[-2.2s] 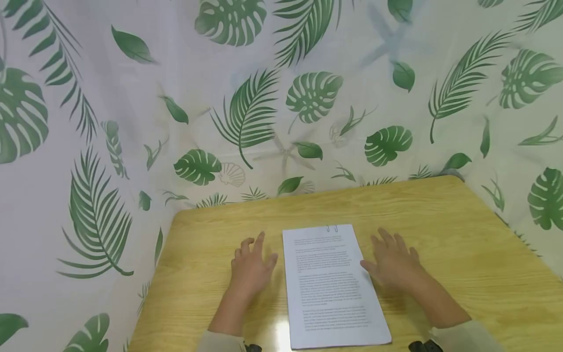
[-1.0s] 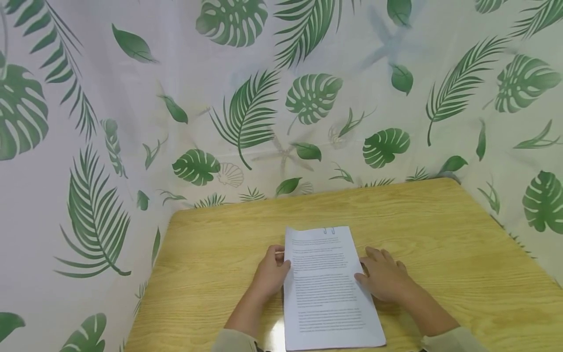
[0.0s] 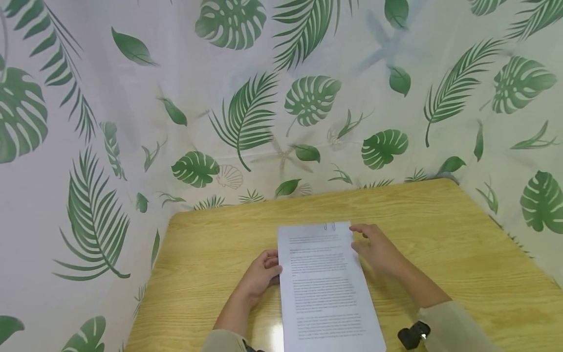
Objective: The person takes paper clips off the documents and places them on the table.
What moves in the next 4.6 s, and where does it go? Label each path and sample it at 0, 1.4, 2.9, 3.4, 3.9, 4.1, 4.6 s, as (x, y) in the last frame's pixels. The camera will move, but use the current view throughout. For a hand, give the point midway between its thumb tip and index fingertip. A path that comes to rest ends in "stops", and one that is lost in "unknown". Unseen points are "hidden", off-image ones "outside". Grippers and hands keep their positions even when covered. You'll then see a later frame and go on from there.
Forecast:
purple paper clip: (333, 227) (337, 229) (337, 226) (339, 225) (343, 225) (348, 220) (357, 216)
right hand: (353, 230) (340, 224) (340, 220) (343, 218) (345, 219) (349, 216) (359, 207)

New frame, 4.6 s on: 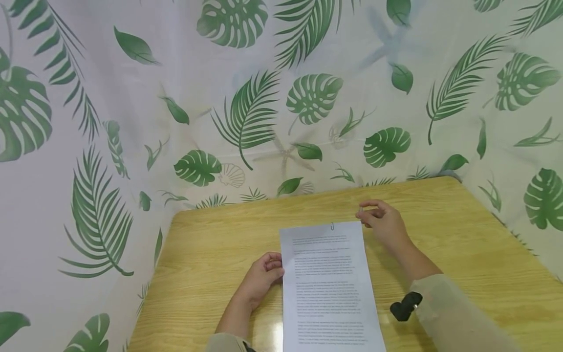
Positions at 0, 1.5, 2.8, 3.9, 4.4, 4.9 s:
purple paper clip: (359, 214) (380, 235) stops
right hand: (361, 206) (380, 231) (379, 198) (334, 220) (333, 220) (337, 216)

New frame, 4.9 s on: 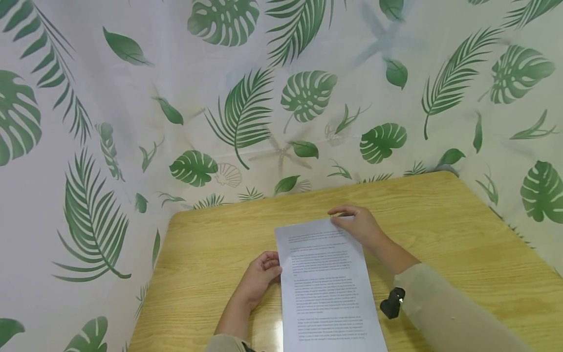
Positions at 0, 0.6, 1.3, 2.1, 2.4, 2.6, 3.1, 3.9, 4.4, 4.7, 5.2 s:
stack of printed documents: (326, 288) (327, 288) (327, 288) (326, 287) (327, 286) (327, 287) (327, 287) (326, 286) (326, 287) (326, 286) (323, 277)
green paper clip: (332, 217) (339, 214) (366, 219) (392, 239) (390, 237) (394, 239) (398, 245) (390, 241) stops
right hand: (334, 213) (343, 208) (369, 208) (392, 233) (392, 231) (395, 233) (399, 238) (390, 233) (390, 228) (390, 219) (387, 215)

